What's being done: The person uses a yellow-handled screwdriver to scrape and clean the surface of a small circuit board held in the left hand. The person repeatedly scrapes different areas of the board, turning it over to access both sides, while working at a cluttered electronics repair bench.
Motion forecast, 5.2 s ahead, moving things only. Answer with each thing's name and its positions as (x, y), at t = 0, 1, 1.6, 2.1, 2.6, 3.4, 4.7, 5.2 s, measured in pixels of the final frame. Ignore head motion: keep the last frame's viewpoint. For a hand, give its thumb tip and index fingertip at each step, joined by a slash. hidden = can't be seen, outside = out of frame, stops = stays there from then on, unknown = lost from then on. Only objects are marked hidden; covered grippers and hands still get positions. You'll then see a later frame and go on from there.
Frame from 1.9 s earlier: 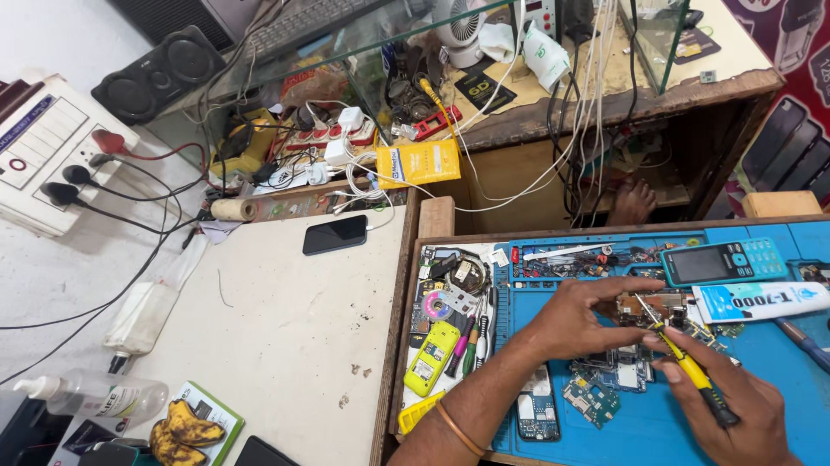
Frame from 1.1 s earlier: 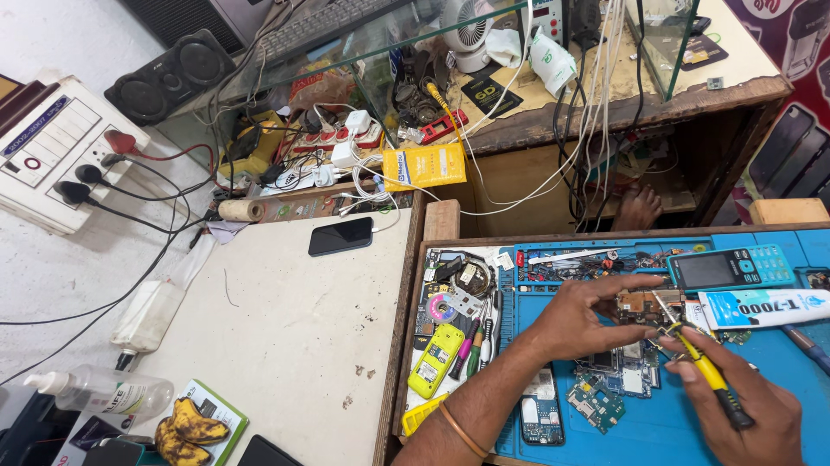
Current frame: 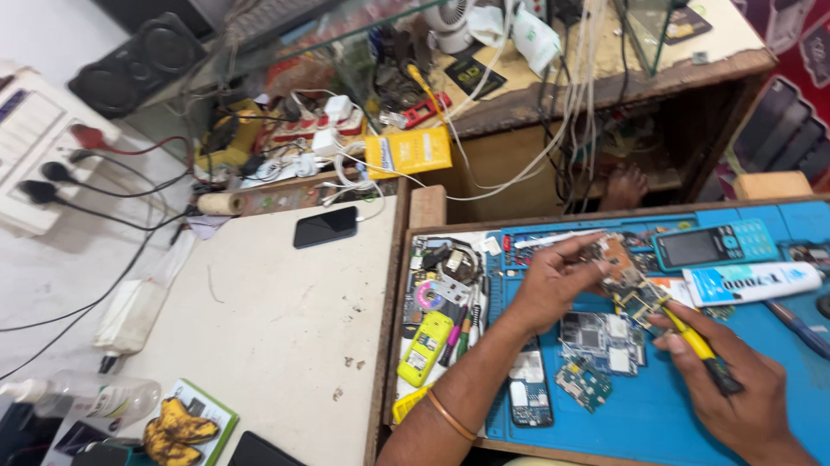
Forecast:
yellow and black screwdriver: (695, 342) (693, 351) (673, 368) (681, 366) (697, 360) (690, 359) (682, 353) (672, 357)
small circuit board with copper shielding: (613, 260) (616, 276) (606, 266) (609, 273) (610, 275) (613, 277) (605, 272) (597, 259)
left hand: (604, 268)/(609, 237) (614, 269)/(624, 248) (602, 260)/(610, 238) (608, 264)/(617, 243) (608, 268)/(619, 247) (611, 272)/(618, 249) (601, 266)/(608, 243) (596, 257)/(595, 231)
right hand: (674, 345)/(677, 303) (666, 350)/(671, 310) (652, 371)/(647, 329) (657, 367)/(653, 328) (670, 360)/(671, 319) (664, 359)/(665, 319) (660, 351)/(660, 320) (651, 358)/(650, 322)

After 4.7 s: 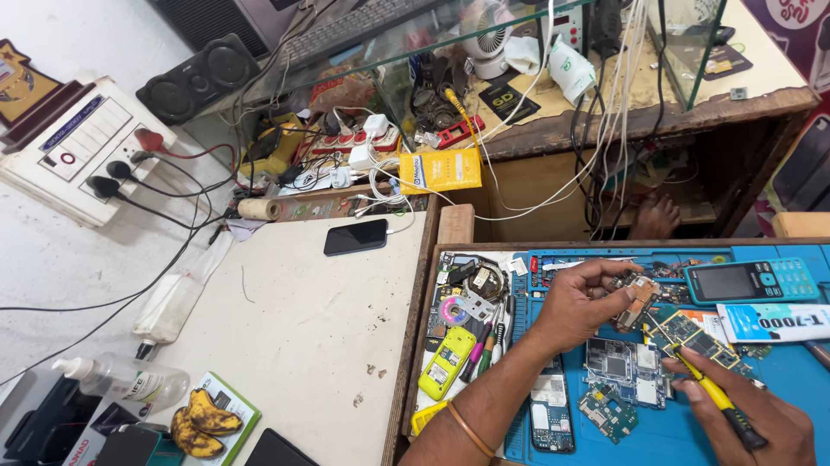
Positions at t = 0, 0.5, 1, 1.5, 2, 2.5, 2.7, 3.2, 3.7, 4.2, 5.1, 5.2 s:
yellow and black screwdriver: (712, 390) (702, 392) (715, 390) (712, 387) (707, 385) (699, 388) (704, 385) (724, 394) (719, 391) (717, 392) (740, 384) (752, 375)
small circuit board with copper shielding: (634, 299) (626, 285) (629, 283) (634, 291) (634, 290) (632, 289) (632, 287) (637, 300) (638, 299) (639, 300) (630, 311) (635, 324)
left hand: (630, 292)/(638, 270) (625, 283)/(625, 257) (634, 295)/(628, 256) (636, 303)/(634, 262) (636, 304)/(634, 263) (635, 303)/(633, 263) (633, 303)/(632, 262) (641, 312)/(640, 271) (643, 313)/(645, 272) (642, 314)/(649, 279) (637, 303)/(633, 294) (646, 318)/(643, 312)
right hand: (688, 385)/(690, 353) (678, 392)/(679, 354) (688, 391)/(692, 348) (688, 386)/(689, 347) (681, 383)/(685, 351) (673, 385)/(679, 349) (677, 385)/(684, 350) (698, 392)/(703, 350) (692, 390)/(696, 349) (685, 388)/(691, 349) (719, 381)/(715, 351) (724, 368)/(717, 345)

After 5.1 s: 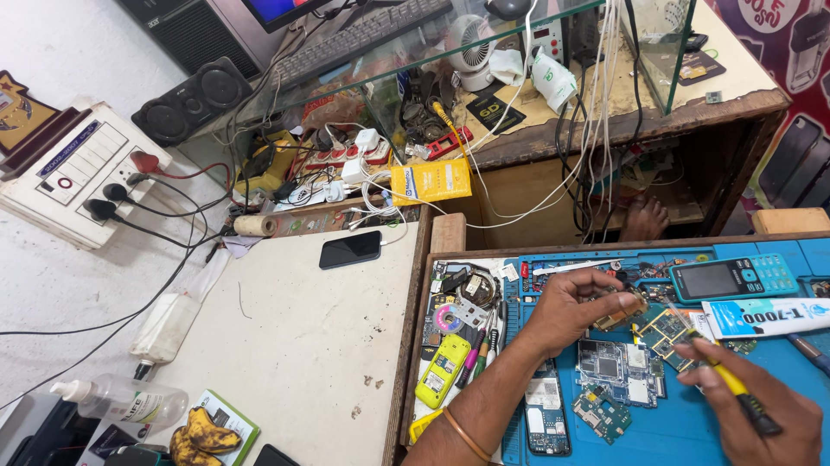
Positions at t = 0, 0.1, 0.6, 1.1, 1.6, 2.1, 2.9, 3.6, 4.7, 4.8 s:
yellow and black screwdriver: (729, 378) (739, 369) (726, 373) (715, 378) (714, 378) (755, 368) (749, 372) (742, 370) (720, 380) (718, 381)
small circuit board with copper shielding: (620, 309) (625, 322) (662, 345) (650, 356) (651, 355) (681, 333) (680, 336) (672, 331) (658, 341) (658, 341)
left hand: (626, 301)/(623, 293) (635, 316)/(632, 310) (653, 354)/(659, 331) (653, 341)/(661, 328) (662, 343)/(667, 338) (644, 347)/(655, 325) (646, 338)/(652, 323) (646, 335)/(645, 324) (637, 326)/(630, 307) (636, 326)/(626, 311)
right hand: (708, 375)/(704, 346) (713, 362)/(706, 340) (700, 370)/(686, 359) (686, 375)/(680, 366) (686, 376)/(679, 363) (725, 359)/(714, 350) (720, 364)/(712, 353) (712, 363)/(707, 347) (693, 375)/(691, 363) (690, 377)/(692, 363)

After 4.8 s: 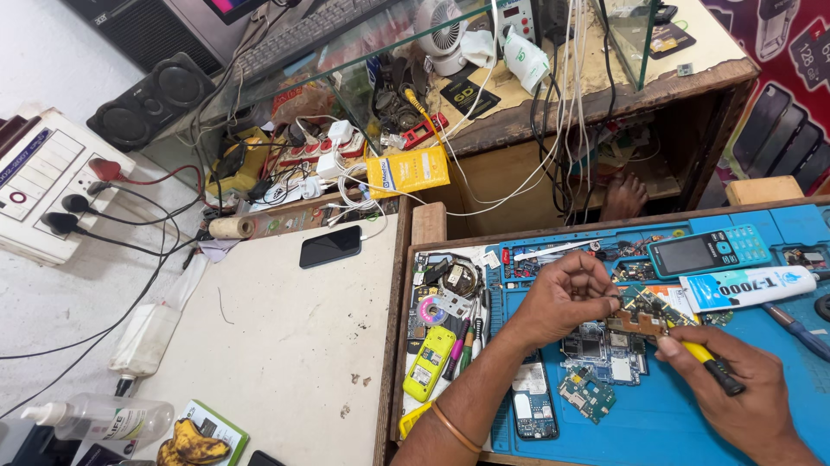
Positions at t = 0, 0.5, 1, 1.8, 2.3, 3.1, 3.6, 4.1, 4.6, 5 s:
yellow and black screwdriver: (696, 351) (725, 337) (713, 338) (713, 333) (720, 359) (694, 356) (704, 350) (692, 356) (692, 362) (697, 367)
small circuit board with copper shielding: (637, 317) (658, 307) (650, 308) (633, 292) (616, 274) (629, 286) (627, 284) (637, 297) (637, 290) (631, 282)
left hand: (615, 305)/(604, 290) (633, 345)/(638, 284) (633, 341)/(642, 287) (628, 323)/(626, 268) (623, 303)/(614, 249) (633, 313)/(629, 258) (634, 312)/(628, 258) (637, 325)/(641, 269) (637, 319)/(637, 263) (631, 317)/(623, 255)
right hand: (670, 349)/(671, 336) (695, 328)/(676, 324) (684, 330)/(665, 332) (714, 330)/(688, 315) (703, 356)/(707, 323) (672, 360)/(676, 321) (680, 353)/(684, 313) (667, 359)/(669, 320) (666, 361)/(666, 326) (673, 363)/(663, 332)

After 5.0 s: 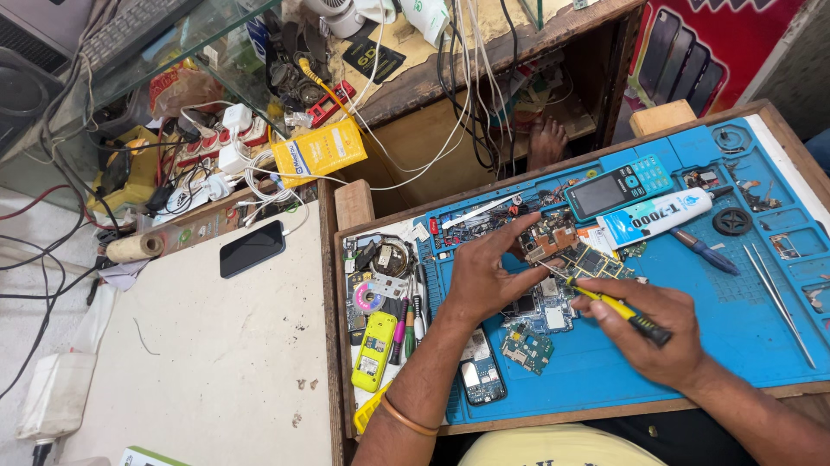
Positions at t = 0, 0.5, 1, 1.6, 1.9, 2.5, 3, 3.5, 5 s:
yellow and black screwdriver: (616, 307) (610, 307) (631, 295) (631, 297) (630, 296) (630, 300) (627, 302) (626, 303) (634, 295)
left hand: (553, 272)/(536, 213) (553, 273)/(535, 215) (549, 261)/(521, 208) (548, 260)/(518, 206) (551, 263)/(520, 208) (550, 265)/(522, 217) stops
right hand: (595, 308)/(583, 281) (593, 311)/(576, 287) (611, 293)/(597, 268) (610, 296)/(598, 270) (610, 296)/(598, 269) (609, 297)/(593, 273) (607, 301)/(591, 276) (607, 302)/(591, 277) (617, 293)/(601, 269)

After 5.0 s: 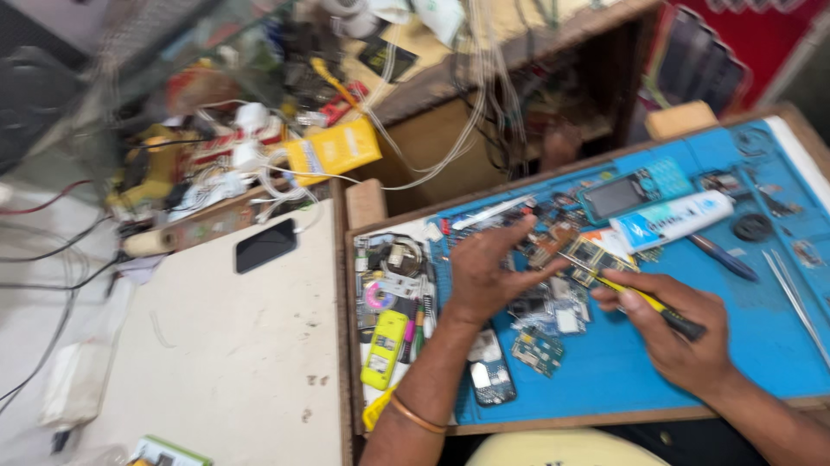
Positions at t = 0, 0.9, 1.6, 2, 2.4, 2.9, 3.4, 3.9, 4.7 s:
yellow and black screwdriver: (647, 300) (651, 286) (650, 280) (635, 294) (616, 303) (620, 306) stops
small circuit board with copper shielding: (549, 242) (549, 254) (579, 271) (567, 264) (549, 251) (505, 214) (508, 214) (505, 224) (502, 216)
left hand: (561, 266)/(531, 222) (553, 285)/(536, 244) (570, 303)/(566, 285) (555, 277)/(551, 268) (538, 259)/(537, 249) (500, 224)/(498, 213) (498, 223)/(500, 208) (492, 220)/(496, 210) (487, 220)/(493, 202)
right hand: (629, 298)/(613, 274) (620, 293)/(625, 265) (618, 286)/(623, 266) (606, 301)/(605, 283) (588, 312)/(588, 292) (591, 312)/(589, 289) (600, 317)/(589, 288) stops

